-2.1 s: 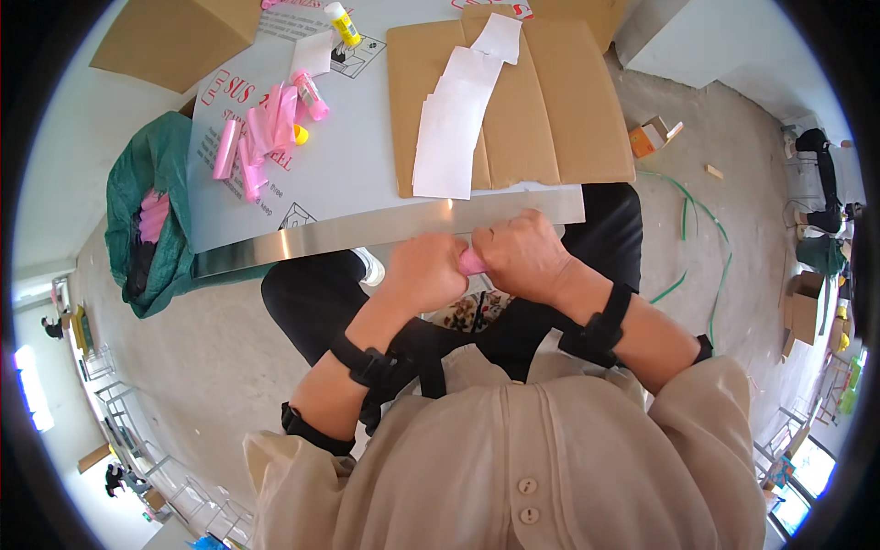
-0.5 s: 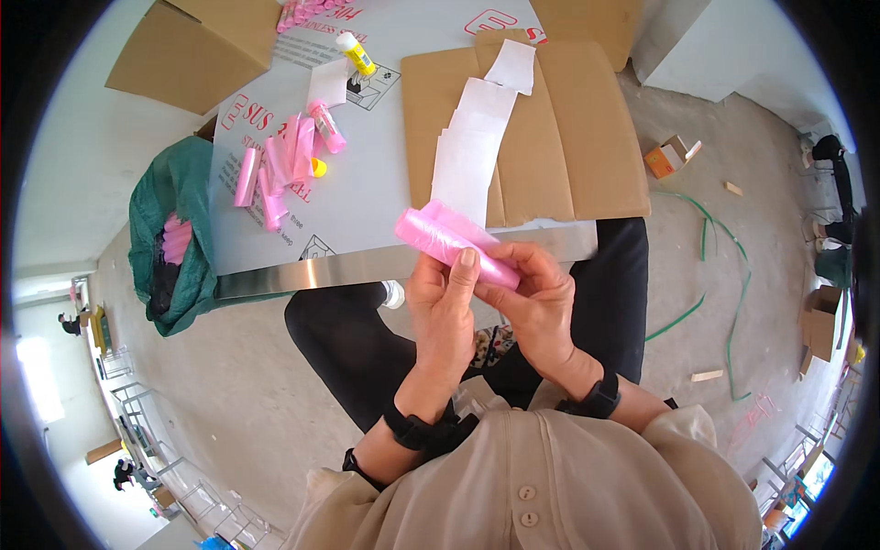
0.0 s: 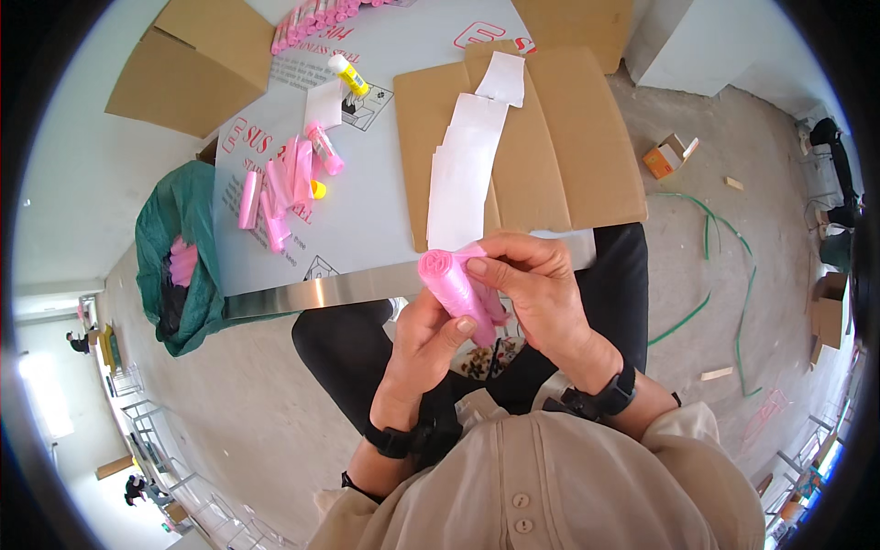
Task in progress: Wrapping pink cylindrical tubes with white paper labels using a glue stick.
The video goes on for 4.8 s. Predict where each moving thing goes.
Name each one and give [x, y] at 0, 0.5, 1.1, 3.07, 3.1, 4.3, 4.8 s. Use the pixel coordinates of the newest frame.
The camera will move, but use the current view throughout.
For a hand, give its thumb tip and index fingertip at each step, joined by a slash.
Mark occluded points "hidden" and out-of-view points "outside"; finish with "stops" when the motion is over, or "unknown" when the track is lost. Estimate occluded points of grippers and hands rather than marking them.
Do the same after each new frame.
pink plastic roll: [458, 293] [469, 292] [422, 264] [440, 276] [443, 283] [453, 221] [452, 220]
left hand: [472, 316]/[477, 270] [468, 316]/[482, 272] [412, 272]/[438, 234] [422, 284]/[421, 250] [424, 288]/[418, 254] [435, 222]/[431, 210] [433, 220]/[432, 209]
right hand: [470, 266]/[464, 264] [490, 250]/[486, 243] [531, 230]/[493, 247] [469, 297]/[470, 279] [475, 300]/[475, 284] [484, 225]/[481, 210] [484, 224]/[481, 209]

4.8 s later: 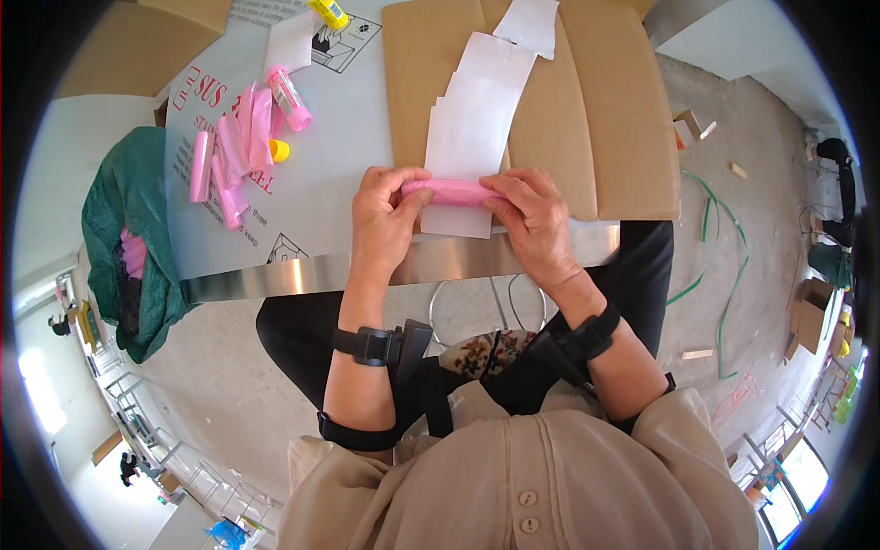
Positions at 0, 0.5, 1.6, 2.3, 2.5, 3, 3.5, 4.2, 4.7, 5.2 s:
pink plastic roll: [452, 192] [451, 188] [452, 187] [462, 182] [463, 178] [466, 181] [464, 187] stops
white paper label: [458, 214] [458, 214] [458, 214] [463, 202] [465, 194] [466, 190] [473, 185] [473, 187] [457, 186] [459, 186]
left hand: [427, 190]/[426, 176] [399, 216]/[398, 215] [426, 232]/[428, 217] [432, 192]/[436, 187] [432, 184]/[436, 180] [437, 187]/[437, 184] [457, 209]/[464, 188] [456, 209]/[465, 179] [446, 195]/[453, 168] [441, 196]/[450, 173]
right hand: [494, 202]/[492, 183] [491, 197]/[490, 180] [491, 192]/[490, 178] [490, 190]/[490, 177] [490, 185]/[489, 172] [489, 188]/[492, 180] [491, 179]/[495, 186] [491, 204]/[487, 176] [486, 197]/[481, 175] [483, 184]/[484, 177]

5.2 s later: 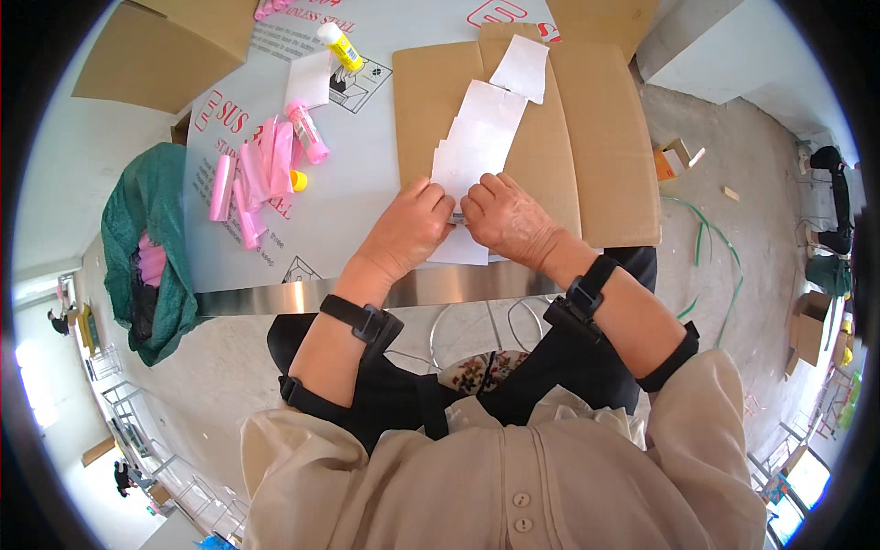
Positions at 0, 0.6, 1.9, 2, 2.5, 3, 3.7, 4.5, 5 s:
pink plastic roll: [458, 216] [462, 227] [467, 244] [465, 237] [444, 205] [412, 208] [424, 277] [442, 291] [422, 256]
white paper label: [458, 219] [467, 226] [469, 246] [467, 238] [438, 201] [406, 192] [435, 279] [448, 293] [425, 242]
left hand: [442, 228]/[451, 208] [437, 236]/[440, 223] [442, 235]/[443, 231] [433, 215]/[438, 203] [456, 223]/[444, 231] [416, 188]/[426, 210] [426, 250]/[443, 227] [455, 278]/[469, 246] [432, 239]/[430, 237]
right hand: [479, 217]/[480, 211] [471, 242]/[473, 224] [465, 262]/[484, 245] [461, 261]/[481, 248] [465, 222]/[485, 217] [450, 225]/[456, 221] [442, 236]/[439, 240] [468, 236]/[443, 220] [462, 310]/[469, 261]

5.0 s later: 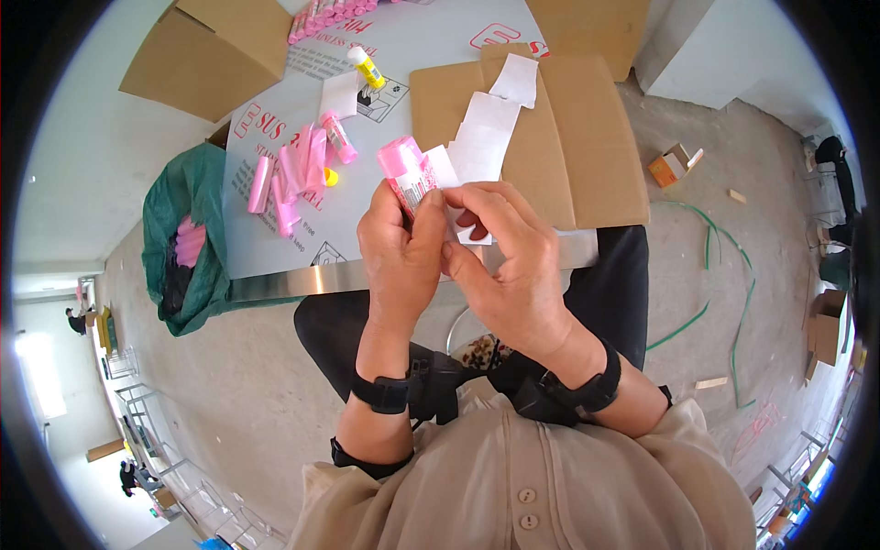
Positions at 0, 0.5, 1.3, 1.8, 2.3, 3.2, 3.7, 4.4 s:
pink plastic roll: [425, 203] [442, 194] [425, 216] [449, 223] [473, 238] [457, 221] [448, 217] [475, 224]
white paper label: [428, 194] [444, 194] [434, 212] [456, 222] [476, 232] [458, 210] [453, 212] [477, 219]
left hand: [433, 193]/[433, 196] [452, 202]/[439, 199] [436, 199]/[448, 193] [456, 210]/[476, 208] [486, 228]/[495, 236] [465, 224]/[463, 221] [455, 220]/[463, 200] [473, 221]/[488, 204]
right hand: [455, 244]/[458, 200] [434, 215]/[459, 205] [521, 146]/[496, 154] [487, 166]/[448, 202] [475, 197]/[449, 169] [468, 206]/[464, 200] [504, 178]/[470, 209] [509, 190]/[467, 225]

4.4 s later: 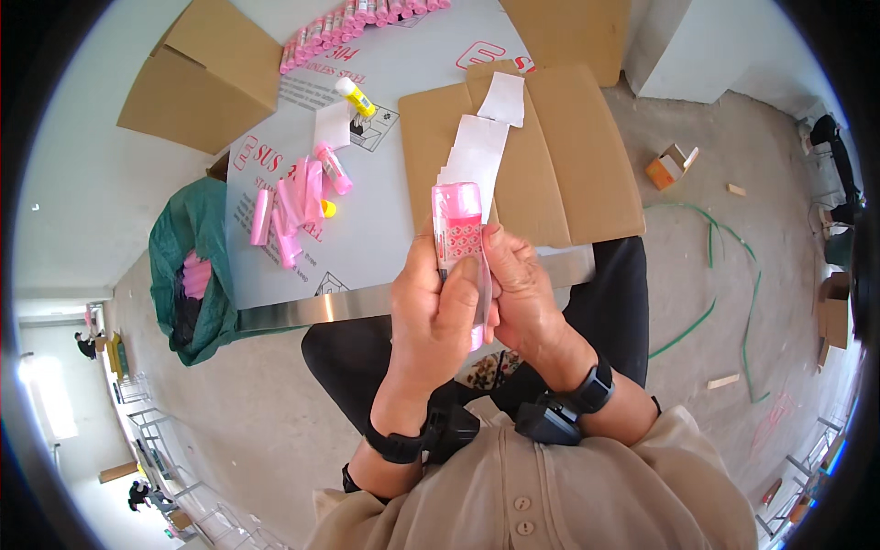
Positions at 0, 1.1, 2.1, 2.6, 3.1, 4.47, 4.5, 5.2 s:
pink plastic roll: [462, 257] [453, 253] [445, 246] [464, 249] [456, 246] [472, 257] [473, 257] hidden
white paper label: [463, 252] [457, 246] [459, 238] [467, 246] [461, 244] [481, 245] [482, 245] hidden
left hand: [459, 255]/[473, 236] [463, 255]/[430, 196] [439, 239]/[444, 223] [444, 245]/[438, 240] [444, 246]/[436, 237] [461, 261]/[463, 239] [462, 260]/[462, 240] [465, 255]/[462, 253]
right hand: [493, 221]/[455, 257] [467, 220]/[448, 239] [471, 261]/[478, 233] [480, 249]/[487, 233] [476, 234]/[475, 235] [487, 241]/[494, 246] [486, 244]/[493, 249] [491, 266]/[488, 246]

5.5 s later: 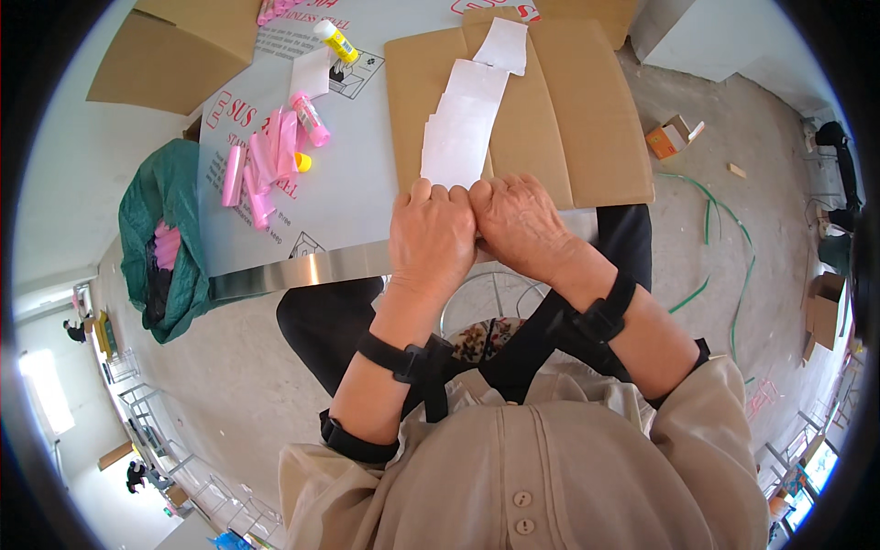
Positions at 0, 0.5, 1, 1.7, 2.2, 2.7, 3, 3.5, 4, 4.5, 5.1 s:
pink plastic roll: hidden hidden [477, 235] [477, 235] [462, 218] [459, 189] [446, 183] [412, 204] [444, 242] [444, 265] [456, 265]
white paper label: hidden hidden [478, 243] [469, 228] [462, 218] [451, 188] [433, 182] [418, 204] [449, 244] [454, 264] [457, 269]
left hand: [458, 218]/[456, 219] [465, 232]/[458, 228] [462, 231]/[457, 226] [459, 232]/[456, 231] [426, 216]/[430, 195] [465, 182]/[472, 195] [451, 167]/[457, 177] [413, 198]/[422, 194] [452, 244]/[466, 213] [434, 300]/[463, 219] [457, 291]/[474, 210]
right hand: [484, 215]/[491, 207] [489, 232]/[495, 227] [487, 236]/[494, 230] [492, 230]/[498, 226] [493, 218]/[503, 213] [491, 193]/[500, 189] [476, 184]/[487, 178] [467, 257]/[489, 212] [456, 215]/[436, 204] [489, 183]/[413, 195] [490, 194]/[430, 231]

